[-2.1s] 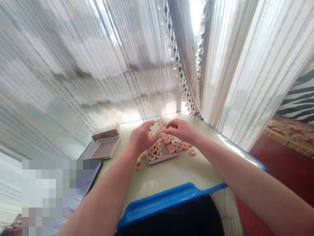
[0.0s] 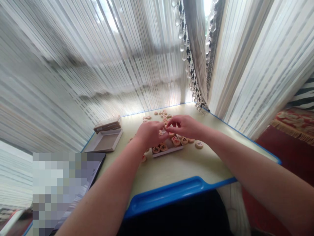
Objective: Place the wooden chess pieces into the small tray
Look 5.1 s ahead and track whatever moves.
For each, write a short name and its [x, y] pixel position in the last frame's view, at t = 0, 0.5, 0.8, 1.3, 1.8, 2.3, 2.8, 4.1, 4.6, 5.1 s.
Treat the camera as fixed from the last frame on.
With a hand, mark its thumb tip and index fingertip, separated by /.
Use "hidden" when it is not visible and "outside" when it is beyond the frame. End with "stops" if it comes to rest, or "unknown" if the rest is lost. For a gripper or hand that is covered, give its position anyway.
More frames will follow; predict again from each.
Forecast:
round wooden chess piece with red character: [174, 139] [174, 139] [174, 139] [174, 139] [174, 139] [174, 139] [174, 139] [174, 139] [174, 139] [168, 141]
left hand: [166, 133]/[163, 132] [167, 133]/[164, 132] [168, 133]/[163, 131] [167, 133]/[162, 134] [167, 132]/[161, 132] [168, 131]/[165, 129] [167, 128]/[165, 127] [167, 133]/[161, 132] [158, 124]/[156, 128] [158, 125]/[156, 129]
right hand: [167, 129]/[168, 129] [168, 129]/[168, 129] [168, 129]/[166, 129] [169, 131]/[168, 132] [169, 130]/[167, 131] [167, 127]/[167, 128] [168, 123]/[171, 123] [169, 131]/[169, 131] [170, 132]/[168, 132] [168, 145]/[167, 143]

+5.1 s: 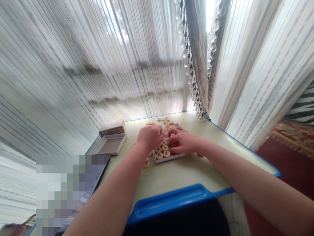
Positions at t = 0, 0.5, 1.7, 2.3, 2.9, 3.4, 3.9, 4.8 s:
left hand: [162, 131]/[159, 135] [162, 131]/[159, 135] [169, 138]/[166, 142] [167, 144]/[175, 144] [169, 145]/[178, 145] [164, 136]/[170, 136] [169, 140]/[175, 142] [168, 141]/[172, 143]
right hand: [171, 151]/[170, 149] [171, 147]/[173, 145] [174, 141]/[177, 142] [179, 140]/[178, 141] [178, 144]/[180, 143] [178, 139]/[177, 139] [176, 137]/[174, 138] [175, 137]/[172, 138]

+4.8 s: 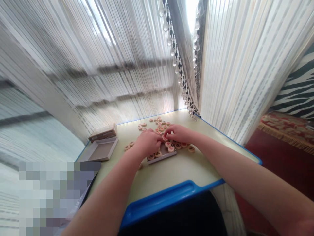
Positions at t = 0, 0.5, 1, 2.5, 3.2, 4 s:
round wooden chess piece: [164, 138] [165, 138] [165, 139] [163, 129] [162, 128] [160, 127]
left hand: [160, 141]/[165, 143] [158, 142]/[165, 144] [158, 143]/[163, 146] [162, 132]/[164, 130] [162, 129]/[164, 128] [158, 127]/[160, 126]
right hand: [167, 137]/[164, 138] [167, 137]/[164, 138] [167, 137]/[165, 138] [165, 132]/[162, 132] [163, 133]/[162, 127] [163, 131]/[163, 128]

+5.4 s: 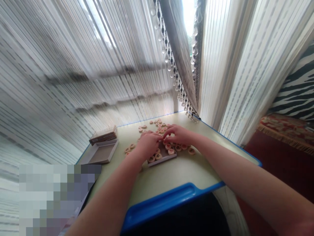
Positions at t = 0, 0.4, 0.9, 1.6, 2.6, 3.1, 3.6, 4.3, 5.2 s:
left hand: [158, 141]/[165, 140] [158, 141]/[165, 140] [158, 141]/[165, 140] [158, 140]/[162, 140] [157, 144]/[162, 143] [159, 144]/[161, 145] [160, 148]/[162, 149] [159, 142]/[159, 144] [158, 143]/[158, 145]
right hand: [165, 141]/[163, 139] [167, 141]/[166, 141] [166, 142]/[163, 141] [167, 144]/[164, 144] [168, 147]/[164, 147] [168, 150]/[165, 148] [168, 137]/[170, 139] [171, 132]/[172, 128] [170, 135]/[172, 129]

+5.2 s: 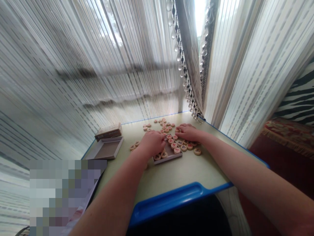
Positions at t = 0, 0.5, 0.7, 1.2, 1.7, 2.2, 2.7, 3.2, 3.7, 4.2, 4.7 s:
left hand: [164, 141]/[163, 144] [164, 141]/[162, 144] [164, 141]/[163, 144] [165, 142]/[163, 143] [160, 135]/[162, 138] [157, 140]/[163, 144] [154, 140]/[162, 144] [157, 141]/[164, 145] [156, 141]/[163, 144] [154, 135]/[160, 134] [154, 134]/[157, 131]
right hand: [175, 134]/[176, 129] [176, 135]/[176, 129] [176, 135]/[176, 130] [176, 135]/[176, 129] [177, 130]/[177, 128] [174, 136]/[172, 136] [177, 132]/[174, 133] [177, 133]/[174, 133] [177, 133]/[174, 133] [177, 132]/[173, 129] [177, 132]/[176, 130]

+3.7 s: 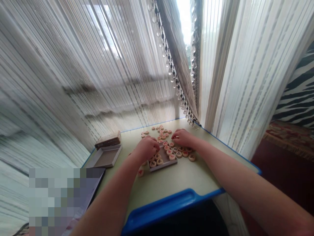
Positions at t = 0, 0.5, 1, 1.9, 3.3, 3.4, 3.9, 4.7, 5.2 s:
left hand: [154, 148]/[160, 151] [151, 142]/[158, 141] [151, 142]/[155, 139] [154, 144]/[155, 145] [156, 145]/[156, 147] [156, 145]/[156, 146] [156, 145]/[156, 147] [156, 145]/[156, 147] [151, 145]/[154, 145]

